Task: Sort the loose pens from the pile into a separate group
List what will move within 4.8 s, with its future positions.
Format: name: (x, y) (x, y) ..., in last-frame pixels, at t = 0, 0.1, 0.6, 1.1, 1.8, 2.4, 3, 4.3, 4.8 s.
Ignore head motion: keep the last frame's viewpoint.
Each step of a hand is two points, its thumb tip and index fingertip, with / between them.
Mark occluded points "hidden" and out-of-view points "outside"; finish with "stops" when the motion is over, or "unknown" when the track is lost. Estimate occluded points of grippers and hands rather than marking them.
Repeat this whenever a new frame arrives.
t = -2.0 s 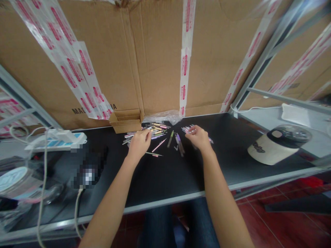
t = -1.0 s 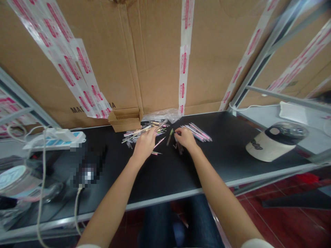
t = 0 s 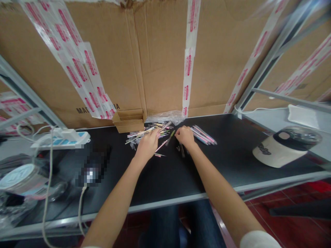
clear pen barrel with pink grip: hidden hidden (180, 133) (178, 132) (173, 135) (170, 134) (157, 136) (170, 138) (169, 137)
thin pink pen insert tube: (161, 145) (161, 145) (161, 145) (161, 145) hidden hidden (160, 147) (188, 116) (187, 118)
left hand: (158, 135)/(161, 130) (158, 135)/(161, 130) (159, 135)/(162, 130) (160, 136)/(163, 131) (171, 144)/(173, 144) (169, 142)/(172, 142) (161, 135)/(161, 135) (169, 144)/(171, 143) (169, 143)/(171, 143)
right hand: (177, 134)/(177, 135) (177, 135)/(177, 135) (176, 127)/(175, 125) (176, 128)/(176, 125) (179, 125)/(179, 122) (177, 125)/(174, 121) (166, 144)/(162, 146) (189, 115)/(198, 101) (189, 119)/(195, 103)

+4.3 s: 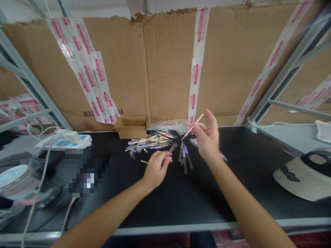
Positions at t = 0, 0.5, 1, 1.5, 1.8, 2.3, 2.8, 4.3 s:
clear pen barrel with pink grip: (172, 149) (172, 148) (171, 150) (171, 149) (161, 144) (154, 141) (154, 141) (166, 148)
thin pink pen insert tube: (192, 127) (191, 129) (187, 132) (173, 145) (162, 140) (154, 138) (153, 138) (167, 146)
left hand: (170, 156)/(173, 155) (170, 155)/(173, 155) (171, 156)/(173, 156) (172, 157)/(174, 155) (166, 150)/(168, 149) (160, 145)/(161, 145) (160, 145)/(160, 145) (172, 153)/(170, 158)
right hand: (195, 126)/(205, 111) (194, 130)/(201, 113) (189, 133)/(193, 117) (182, 137)/(175, 134) (175, 144)/(169, 140) (160, 176)/(158, 171) (161, 170)/(161, 170) (170, 153)/(167, 153)

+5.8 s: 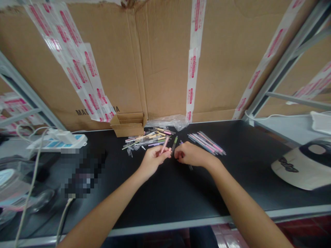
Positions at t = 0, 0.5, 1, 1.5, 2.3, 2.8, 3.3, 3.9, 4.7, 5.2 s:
clear pen barrel with pink grip: (164, 147) (163, 146) (159, 144) (153, 142) (154, 143) (158, 143) (137, 137) (138, 140) (155, 144) (158, 145)
thin pink pen insert tube: (165, 144) (164, 143) (160, 141) (154, 139) (155, 139) (159, 140) (139, 134) (141, 138) (156, 141) (159, 143)
thin pen refill: hidden hidden hidden (161, 152) (161, 153) (157, 157) (153, 161) stops
left hand: (172, 152)/(170, 155) (172, 152)/(170, 151) (169, 148)/(167, 142) (164, 144)/(163, 142) (164, 145)/(163, 142) (165, 147)/(166, 144) (138, 146)/(138, 145) (140, 148)/(141, 146) (165, 152)/(162, 150) (167, 154)/(165, 149)
right hand: (182, 160)/(176, 161) (177, 162)/(175, 165) (170, 151)/(171, 151) (164, 152)/(168, 145) (164, 153)/(168, 148) (165, 151)/(168, 144) (167, 147)/(165, 142) (166, 149)/(165, 146) (167, 145)/(164, 141) (167, 143)/(167, 140)

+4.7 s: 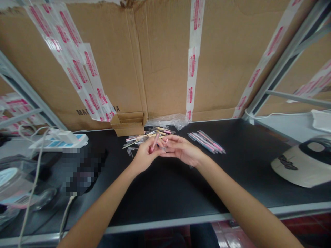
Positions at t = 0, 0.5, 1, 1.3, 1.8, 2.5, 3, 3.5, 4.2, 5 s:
clear pen barrel with pink grip: (155, 143) (158, 144) (157, 144) (154, 143) (156, 144) (155, 144) (153, 142) (158, 142) (165, 146) (165, 147)
thin pink pen insert tube: (156, 140) (159, 141) (159, 140) (155, 139) (157, 141) (157, 141) (154, 138) (159, 139) (166, 145) (167, 145)
left hand: (165, 150)/(162, 149) (167, 152)/(165, 148) (165, 149)/(161, 145) (162, 147)/(159, 143) (164, 150)/(162, 149) (165, 151)/(162, 149) (163, 148)/(158, 147) (161, 143)/(164, 143) (164, 149)/(166, 152) (164, 146)/(165, 153)
right hand: (166, 144)/(164, 139) (167, 142)/(167, 139) (164, 144)/(164, 140) (163, 142)/(164, 139) (164, 142)/(160, 138) (164, 143)/(159, 141) (162, 146)/(162, 145) (170, 137)/(170, 136) (172, 141)/(169, 141) (171, 142)/(171, 139)

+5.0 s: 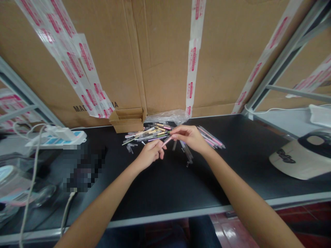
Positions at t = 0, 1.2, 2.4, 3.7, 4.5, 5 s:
left hand: (164, 142)/(165, 149) (164, 144)/(168, 144) (165, 144)/(168, 147) (165, 146)/(165, 148) (159, 144)/(160, 144) (159, 143)/(161, 145)
right hand: (171, 137)/(171, 135) (169, 134)/(168, 139) (168, 134)/(172, 148) (167, 143)/(167, 144) (169, 141)/(174, 149) (171, 135)/(171, 140)

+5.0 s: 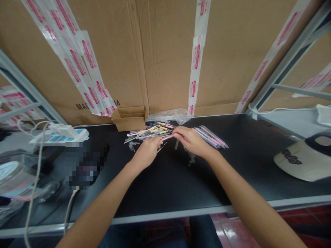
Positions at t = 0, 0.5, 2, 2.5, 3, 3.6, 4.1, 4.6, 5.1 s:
left hand: (161, 142)/(164, 144) (160, 141)/(162, 141) (161, 143)/(160, 146) (160, 140)/(160, 141) (162, 142)/(163, 142) (163, 140)/(164, 147) (161, 141)/(163, 139) (168, 145)/(169, 147) (165, 143)/(166, 139)
right hand: (174, 134)/(173, 139) (172, 136)/(174, 140) (174, 137)/(172, 139) (171, 136)/(173, 141) (172, 135)/(177, 142) (172, 136)/(175, 141) (170, 137)/(178, 145) (173, 132)/(179, 142) (172, 130)/(176, 142)

